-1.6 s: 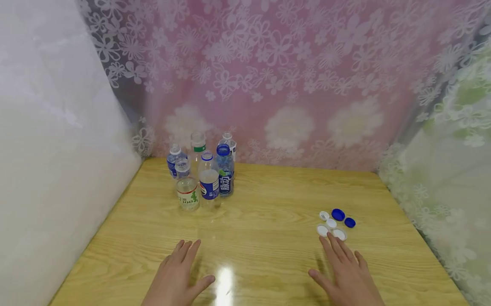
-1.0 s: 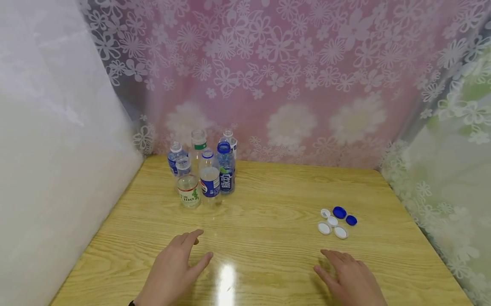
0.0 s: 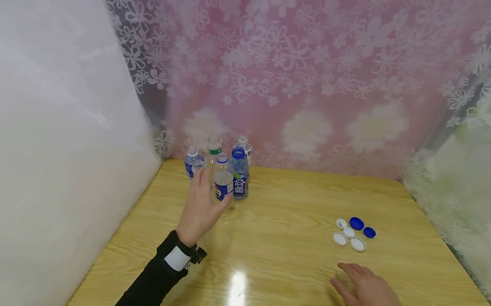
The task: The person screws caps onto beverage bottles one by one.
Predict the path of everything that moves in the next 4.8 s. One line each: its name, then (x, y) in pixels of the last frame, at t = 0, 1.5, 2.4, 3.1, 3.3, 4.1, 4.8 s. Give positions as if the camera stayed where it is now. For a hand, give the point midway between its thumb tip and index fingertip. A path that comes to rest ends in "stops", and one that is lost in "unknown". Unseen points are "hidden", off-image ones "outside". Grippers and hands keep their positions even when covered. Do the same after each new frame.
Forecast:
clear Pepsi bottle with blue label: (224, 183) (229, 180) (230, 180) (233, 193) (233, 198) (238, 214) (241, 222)
left hand: (225, 179) (233, 169) (233, 175) (239, 188) (240, 192) (245, 208) (250, 216)
right hand: (334, 272) (340, 276) (345, 273) (351, 267) (352, 266) (364, 247) (374, 235)

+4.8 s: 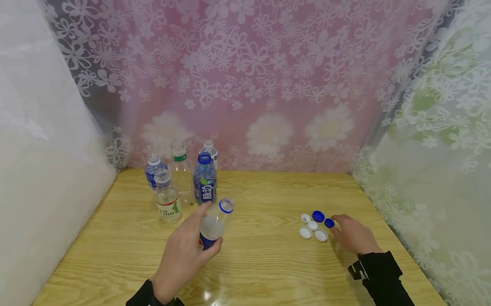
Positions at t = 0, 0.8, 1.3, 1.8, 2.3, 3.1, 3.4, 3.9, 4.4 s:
clear Pepsi bottle with blue label: (212, 229) (219, 236) (224, 240) (230, 244) (239, 252) (245, 261) (247, 264) (246, 266) (244, 270)
small blue bottle cap: (329, 223) (331, 223) (328, 221) (306, 224) (290, 234) (281, 240) (277, 243) (278, 248) (277, 252)
left hand: (220, 221) (227, 228) (233, 232) (238, 238) (249, 245) (256, 252) (258, 256) (257, 257) (256, 261)
right hand: (333, 225) (332, 225) (324, 221) (303, 226) (290, 237) (282, 247) (279, 252) (277, 248) (278, 258)

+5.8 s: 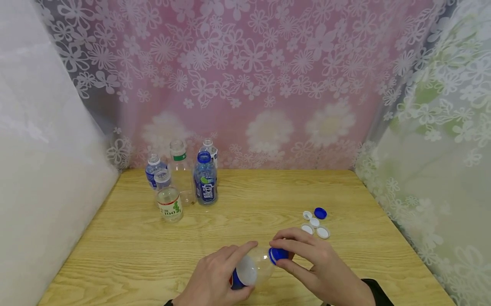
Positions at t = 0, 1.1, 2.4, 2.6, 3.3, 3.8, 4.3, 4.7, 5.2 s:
clear Pepsi bottle with blue label: (245, 272) (246, 274) (249, 277) (249, 279) (248, 279) (246, 283) (245, 289) (248, 288) (246, 285)
small blue bottle cap: (278, 255) (279, 259) (285, 264) (284, 266) (284, 260) (282, 268) (282, 275) (287, 278) (285, 272)
left hand: (260, 263) (261, 267) (266, 271) (265, 273) (265, 273) (264, 277) (262, 283) (264, 285) (264, 279)
right hand: (278, 255) (281, 266) (285, 266) (285, 269) (284, 260) (282, 270) (284, 277) (287, 280) (285, 272)

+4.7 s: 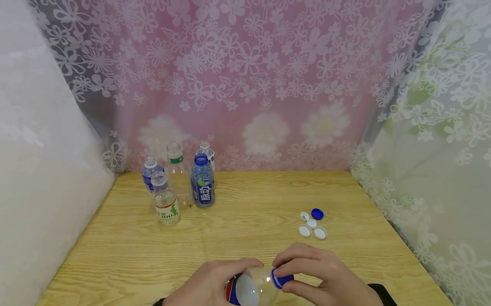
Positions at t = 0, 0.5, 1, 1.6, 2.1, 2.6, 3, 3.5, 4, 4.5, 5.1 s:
right hand: (284, 280) (282, 272) (280, 276) (278, 271) (277, 282) (287, 284) (283, 276) (280, 278) (280, 275) (280, 277) (281, 280)

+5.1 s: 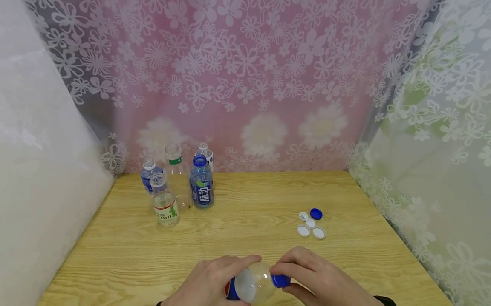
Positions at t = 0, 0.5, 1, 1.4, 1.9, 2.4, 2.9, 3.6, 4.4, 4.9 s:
clear Pepsi bottle with blue label: (243, 285) (246, 284) (248, 283) (251, 282) (251, 278) (263, 265) (327, 208) (349, 186) (344, 183) (342, 185)
small blue bottle cap: (281, 279) (283, 276) (286, 270) (288, 266) (286, 266) (298, 245) (352, 178) (364, 157) (358, 157) (357, 159)
left hand: (262, 278) (264, 277) (266, 276) (269, 274) (267, 270) (265, 260) (258, 256) (257, 258) (252, 263) (253, 265)
right hand: (279, 279) (280, 277) (281, 272) (282, 268) (279, 267) (292, 246) (344, 181) (359, 158) (353, 155) (355, 157)

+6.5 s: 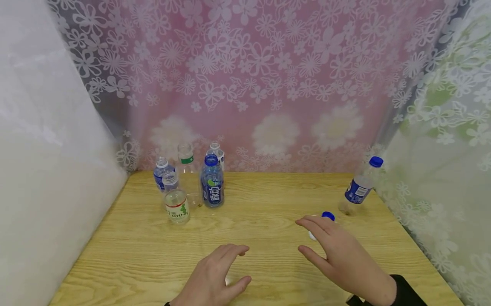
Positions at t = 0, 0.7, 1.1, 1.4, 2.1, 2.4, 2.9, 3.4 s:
left hand: (255, 262) (249, 257) (218, 230) (189, 214) (168, 200) (170, 198) (175, 197) (179, 198)
right hand: (300, 235) (283, 262) (284, 263) unknown

